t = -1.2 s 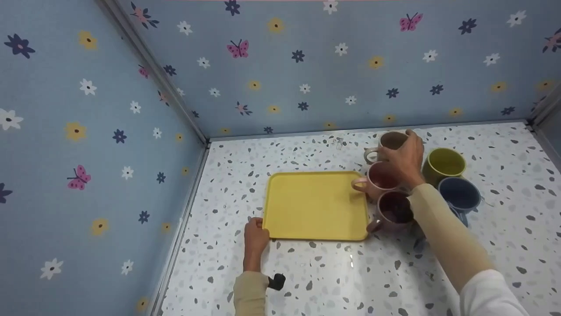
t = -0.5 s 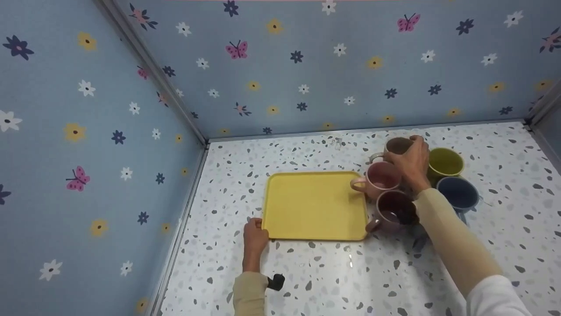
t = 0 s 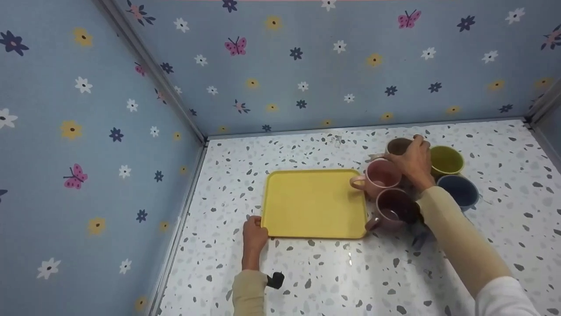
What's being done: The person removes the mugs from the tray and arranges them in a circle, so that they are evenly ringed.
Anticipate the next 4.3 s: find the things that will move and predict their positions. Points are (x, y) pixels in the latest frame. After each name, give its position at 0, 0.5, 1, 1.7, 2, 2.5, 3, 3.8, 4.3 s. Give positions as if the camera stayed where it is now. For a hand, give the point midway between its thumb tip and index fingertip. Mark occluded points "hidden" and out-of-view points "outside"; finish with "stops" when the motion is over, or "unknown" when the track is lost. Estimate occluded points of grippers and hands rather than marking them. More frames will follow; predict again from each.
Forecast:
right hand: (395, 142) (391, 146) (387, 144) (405, 140) (410, 141) (417, 140) (420, 141) (422, 147) (422, 149)

